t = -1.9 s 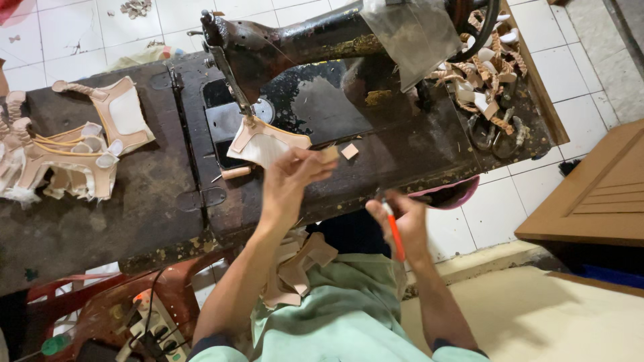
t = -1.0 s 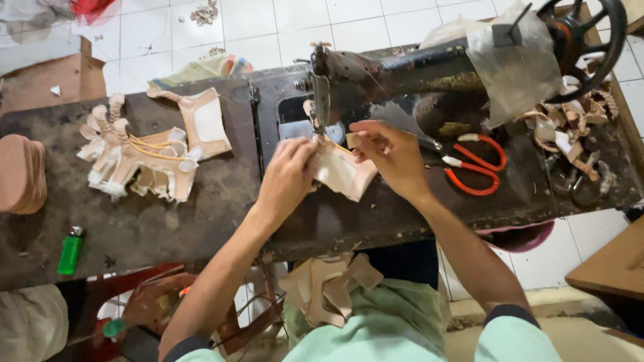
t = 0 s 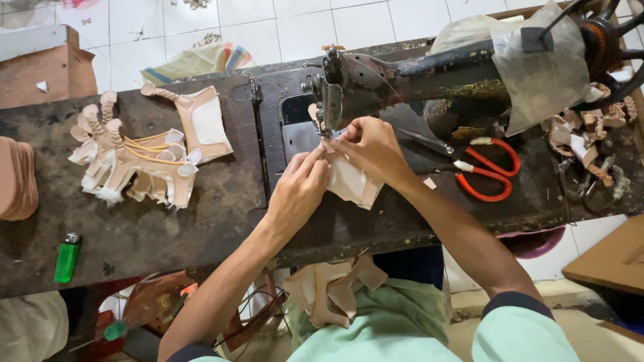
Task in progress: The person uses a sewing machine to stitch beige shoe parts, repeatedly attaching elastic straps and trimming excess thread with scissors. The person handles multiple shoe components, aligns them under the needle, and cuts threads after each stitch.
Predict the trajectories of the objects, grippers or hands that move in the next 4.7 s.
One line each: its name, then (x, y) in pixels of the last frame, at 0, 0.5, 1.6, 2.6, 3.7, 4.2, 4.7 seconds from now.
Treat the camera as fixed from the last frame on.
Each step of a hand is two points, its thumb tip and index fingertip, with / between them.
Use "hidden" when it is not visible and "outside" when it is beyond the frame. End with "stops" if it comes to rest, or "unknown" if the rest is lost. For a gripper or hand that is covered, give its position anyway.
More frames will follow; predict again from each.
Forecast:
beige and white shoe upper with elastic strap: (351, 176) (346, 176) (350, 165) (342, 170) (344, 159) (345, 156) (350, 152)
black sewing machine handwheel: (614, 48) (614, 48) (607, 35) (616, 45) hidden (603, 39) (608, 51)
left hand: (326, 173)/(324, 163) (315, 179)/(325, 146) (319, 162)/(325, 137) (314, 195)/(319, 149) (312, 153)/(313, 143) (313, 152)/(315, 143) (321, 154)/(313, 149)
right hand: (330, 141)/(353, 147) (339, 150)/(354, 146) (624, 12)/(614, 13) (360, 134)/(366, 132) unknown

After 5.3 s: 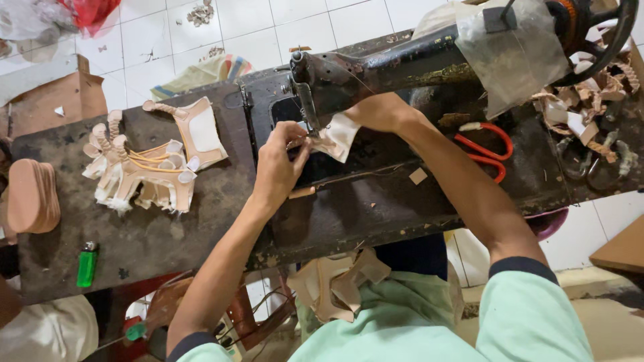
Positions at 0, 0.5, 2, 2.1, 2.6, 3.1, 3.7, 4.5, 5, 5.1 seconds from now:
beige and white shoe upper with elastic strap: (335, 136) (336, 135) (335, 128) (334, 126) (288, 110) (286, 112) (282, 110) (281, 107) (280, 106) (277, 120)
left hand: (309, 142)/(298, 130) (307, 139)/(299, 129) (306, 135)/(302, 132) (308, 136)/(301, 133) (321, 152)/(303, 128) (316, 152)/(303, 126) (315, 147)/(301, 123) (317, 144)/(302, 122) (314, 144)/(299, 124) (307, 142)/(295, 136)
right hand: (335, 108)/(339, 104) (338, 126)/(335, 118) (335, 119)/(337, 114) (336, 113)/(349, 117) (326, 89)/(322, 49) (331, 111)/(328, 99) (329, 99)/(320, 82) (324, 97)/(319, 74) (325, 98)/(319, 82) (323, 93)/(320, 56)

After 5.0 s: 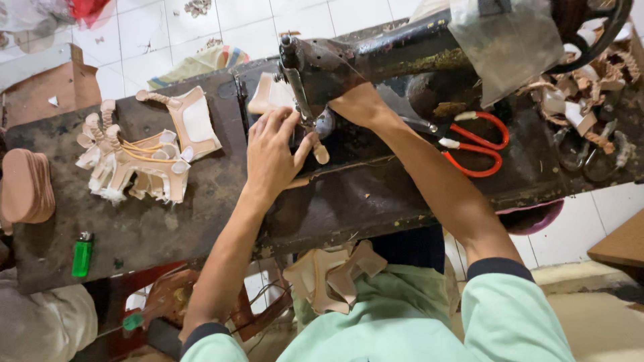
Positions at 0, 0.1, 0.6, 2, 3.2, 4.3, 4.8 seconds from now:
beige and white shoe upper with elastic strap: (276, 98) (273, 111) (278, 135) (287, 137) (287, 138) (331, 152) (332, 146)
black sewing machine handwheel: (587, 14) (587, 14) (587, 14) (587, 14) (587, 14) (589, 10) (587, 1)
left hand: (310, 135)/(295, 115) (304, 134)/(291, 128) (301, 155)/(313, 136) (303, 132)/(295, 119) (291, 119)/(287, 107) (305, 135)/(294, 128) (304, 133)/(288, 127)
right hand: (322, 89)/(316, 73) (319, 83)/(316, 46) (341, 114)/(345, 115) (335, 122)/(333, 114) (328, 83)/(333, 62) (588, 30)/(583, 22) (549, 3)/outside

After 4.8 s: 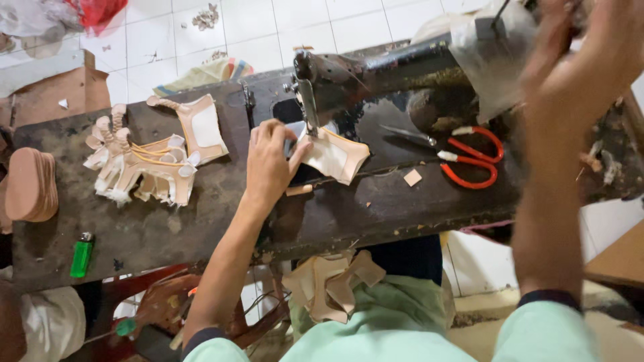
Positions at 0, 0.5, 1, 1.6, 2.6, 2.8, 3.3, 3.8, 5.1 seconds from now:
beige and white shoe upper with elastic strap: (333, 156) (318, 179) (301, 179) (286, 151) (282, 144) (283, 144) (281, 145) (278, 135) (273, 129)
black sewing machine handwheel: (574, 30) (570, 33) (576, 15) (572, 32) (572, 32) (572, 32) (572, 32) (580, 20) (569, 47)
left hand: (307, 143)/(292, 137) (290, 169)/(280, 172) (273, 170)/(262, 148) (262, 139)/(247, 124) (321, 164)/(317, 158) (325, 167)/(319, 161) (319, 168)/(324, 147) (313, 163)/(322, 141) (314, 162)/(309, 146)
right hand: (539, 31)/(544, 17) (347, 104)/(342, 101) (581, 11)/(578, 12) (512, 300)/(489, 273) (340, 137)/(341, 132) (335, 140)/(343, 130) (336, 143)/(346, 132) (595, 11)/outside (345, 119)/(342, 118)

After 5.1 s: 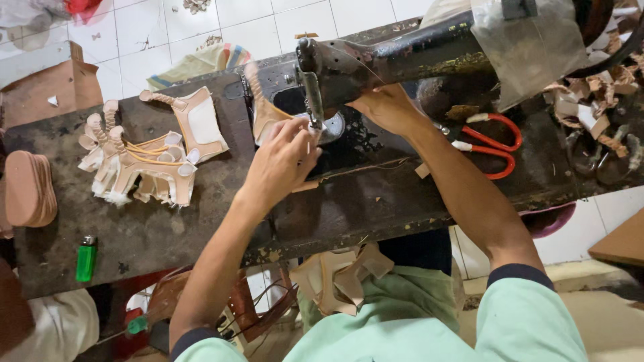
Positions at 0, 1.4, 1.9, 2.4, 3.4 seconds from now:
beige and white shoe upper with elastic strap: (274, 121) (345, 140) (346, 109) (338, 109) (294, 136)
left hand: (318, 154)/(312, 137) (318, 152)/(303, 127) (318, 154)/(302, 142) (304, 133)/(309, 115) (313, 151)/(306, 141)
right hand: (349, 105)/(346, 104) (343, 176)/(349, 146) (365, 115)/(361, 103) (343, 96)/(344, 83) (337, 99)/(347, 110)

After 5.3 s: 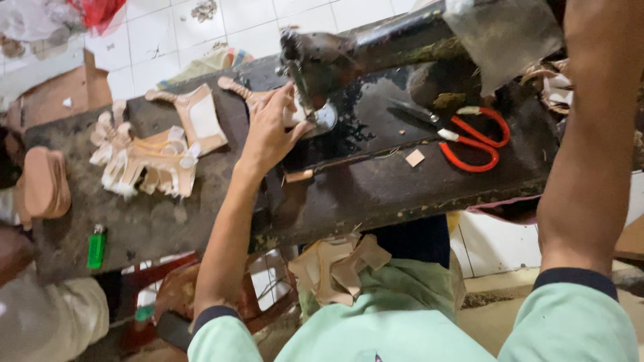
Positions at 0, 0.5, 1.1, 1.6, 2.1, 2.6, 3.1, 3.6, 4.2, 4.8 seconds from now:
beige cut-out shoe upper: (363, 256) (363, 256) (363, 256) (364, 254) (376, 237) (368, 199) (367, 204) (360, 205) (352, 162) (356, 161)
left hand: (309, 126)/(292, 86) (296, 185)/(286, 175) (289, 200)/(285, 196) (329, 268)/(318, 264) (366, 234)/(359, 220) (353, 210)/(350, 197) (355, 219)/(350, 201) (339, 202)/(342, 193) (318, 164)/(323, 151) (324, 167)/(323, 156)

